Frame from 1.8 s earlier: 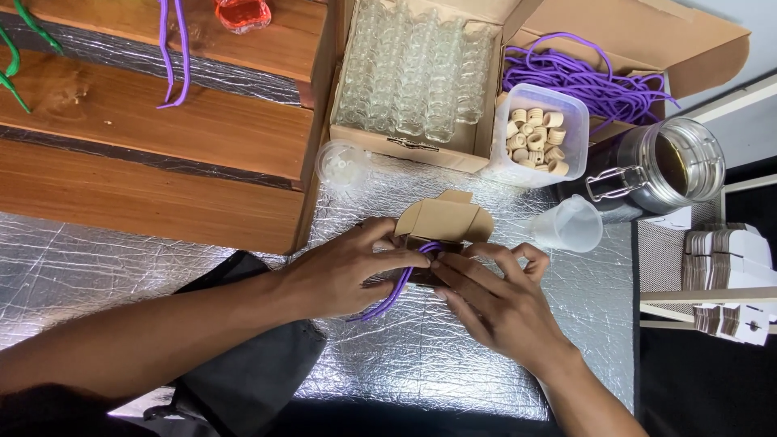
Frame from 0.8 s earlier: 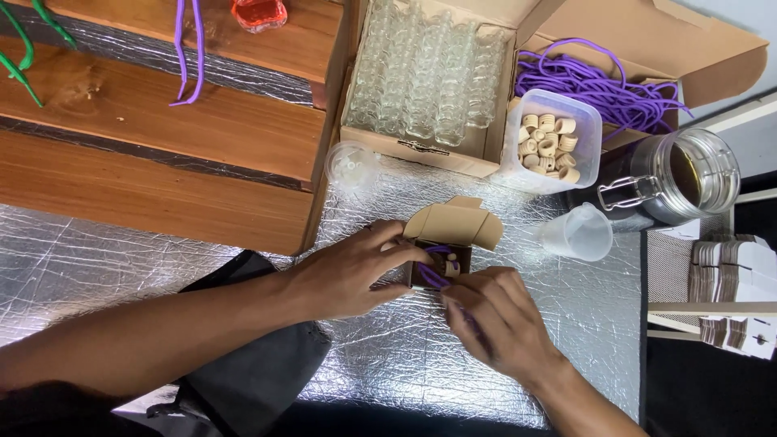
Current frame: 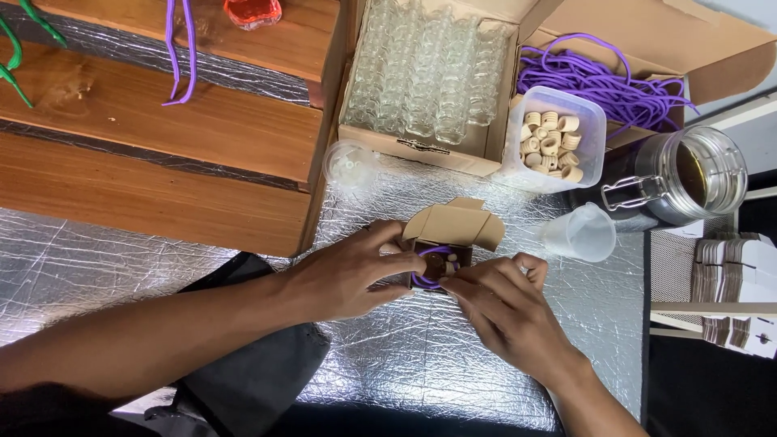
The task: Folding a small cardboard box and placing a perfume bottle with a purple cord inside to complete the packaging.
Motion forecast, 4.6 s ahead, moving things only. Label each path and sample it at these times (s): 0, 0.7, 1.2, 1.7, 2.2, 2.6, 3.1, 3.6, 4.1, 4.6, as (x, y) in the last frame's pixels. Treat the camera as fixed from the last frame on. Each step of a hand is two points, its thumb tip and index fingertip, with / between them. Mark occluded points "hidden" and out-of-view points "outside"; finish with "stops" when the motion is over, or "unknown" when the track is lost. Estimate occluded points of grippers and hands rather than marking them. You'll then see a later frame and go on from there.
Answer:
left hand: (405, 295)/(421, 274) (406, 295)/(404, 276) (406, 293)/(404, 279) (406, 295)/(424, 273) (407, 295)/(425, 269) (408, 297)/(426, 251) (406, 295)/(425, 265) (406, 282)/(398, 267) (407, 285)/(400, 267) (404, 284)/(438, 247)
right hand: (454, 304)/(444, 287) (441, 306)/(438, 280) (422, 307)/(430, 254) (445, 300)/(448, 286) (454, 293)/(453, 276) (448, 289)/(452, 256) (452, 299)/(450, 273) (453, 299)/(448, 276) (448, 302)/(445, 274) (465, 289)/(463, 267)

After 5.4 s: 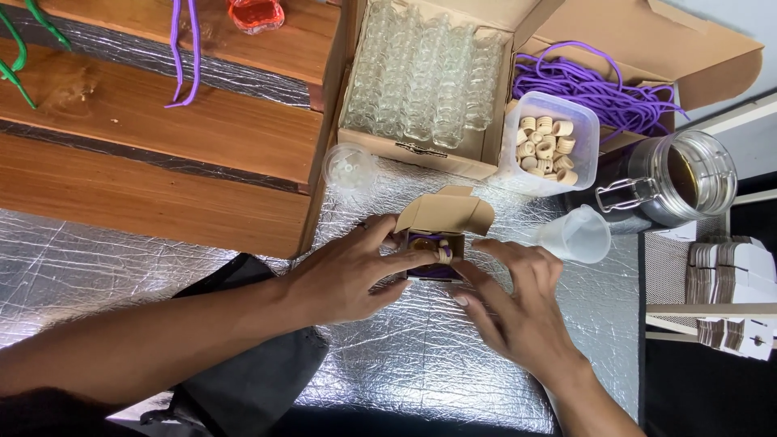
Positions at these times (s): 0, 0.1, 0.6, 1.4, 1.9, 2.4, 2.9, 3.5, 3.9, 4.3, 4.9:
left hand: (405, 285)/(439, 256) (406, 286)/(438, 257) (405, 285)/(441, 257) (407, 288)/(398, 220) (403, 283)/(410, 231) (401, 283)/(414, 231) (400, 282)/(414, 233) (400, 283)/(411, 240) stops
right hand: (457, 302)/(461, 275) (458, 306)/(459, 289) (445, 303)/(449, 276) (471, 287)/(487, 248) (466, 285)/(475, 252) (469, 284)/(474, 253) (466, 281)/(469, 259) (460, 288)/(462, 260) (448, 294)/(460, 261) (450, 294)/(448, 271) (442, 304)/(440, 282)

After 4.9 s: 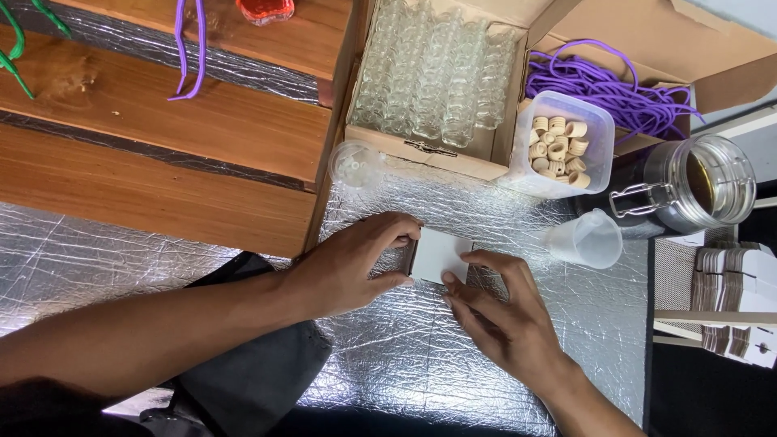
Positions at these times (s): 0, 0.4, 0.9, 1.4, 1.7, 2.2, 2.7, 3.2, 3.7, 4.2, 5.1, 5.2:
small white cardboard box: (441, 256) (442, 259) (446, 273) (443, 278) (446, 279) (441, 281) (445, 282) (438, 288) (440, 286) (440, 273) (436, 277) (430, 285)
left hand: (408, 286)/(419, 242) (406, 285)/(426, 256) (420, 302)/(428, 248) (410, 290)/(426, 260) (411, 299)/(427, 263) (408, 292)/(424, 261) (404, 282)/(421, 250) (403, 272)/(424, 256) (415, 286)/(430, 252) (414, 283)/(424, 241) (423, 297)/(428, 248) (429, 300)/(416, 263)
right hand: (449, 309)/(448, 286) (443, 305)/(447, 274) (456, 305)/(471, 263) (452, 314)/(469, 272) (464, 314)/(478, 278) (466, 302)/(474, 267) (473, 304)/(481, 271) (461, 310)/(475, 277) (468, 298)/(481, 281) (459, 301)/(474, 240) (446, 310)/(458, 262) (440, 321)/(452, 274)

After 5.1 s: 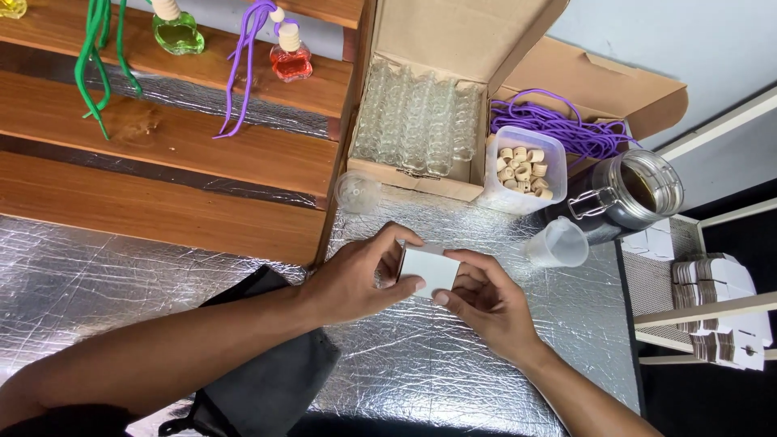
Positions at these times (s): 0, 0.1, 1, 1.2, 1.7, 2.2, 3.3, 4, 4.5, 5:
small white cardboard box: (429, 271) (424, 278) (429, 272) (435, 271) (433, 277) (427, 277) (448, 263) (444, 272) (443, 270) (437, 269)
left hand: (419, 286)/(420, 247) (424, 289)/(411, 260) (396, 251)/(412, 253) (400, 270)/(424, 235) (403, 281)/(418, 252) (411, 293)/(418, 262) (426, 272)/(438, 243) (418, 282)/(432, 260) (417, 286)/(433, 265) (414, 275)/(431, 248)
right hand: (440, 302)/(447, 257) (436, 312)/(442, 266) (438, 311)/(449, 248) (453, 302)/(452, 253) (461, 294)/(449, 249) (454, 301)/(453, 261) (460, 288)/(465, 248) (447, 307)/(454, 261) (456, 304)/(464, 273) (460, 300)/(470, 269)

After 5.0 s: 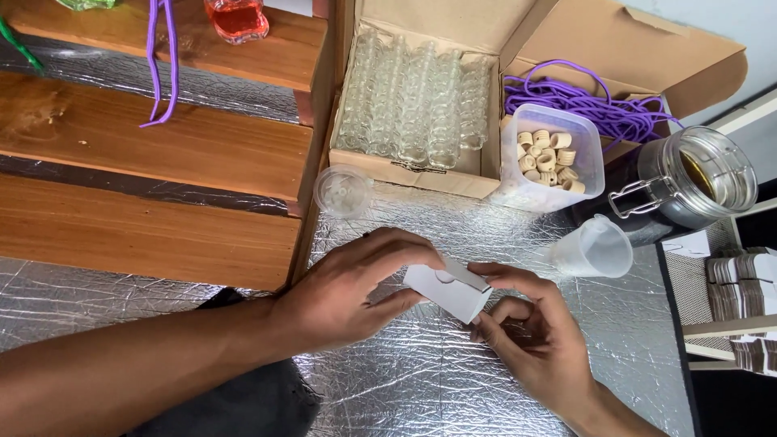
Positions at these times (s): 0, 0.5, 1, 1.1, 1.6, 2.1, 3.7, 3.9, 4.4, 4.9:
small white cardboard box: (448, 288) (452, 293) (457, 274) (460, 272) (452, 274) (457, 280) outside outside (736, 212) (701, 199)
left hand: (419, 298)/(440, 262) (425, 319)/(445, 281) (418, 296)/(439, 277) (414, 283)/(450, 260) (427, 283)/(437, 239) (429, 293)/(445, 239) (423, 317)/(461, 282) (423, 316)/(462, 281) (421, 314)/(459, 279) (416, 310)/(451, 275)
right hand: (478, 325)/(491, 286) (473, 330)/(485, 288) (491, 315)/(489, 286) (494, 309)/(495, 280) (477, 325)/(496, 260) (486, 315)/(494, 251) outside outside (726, 218)/(752, 220) (680, 209)/(700, 196)

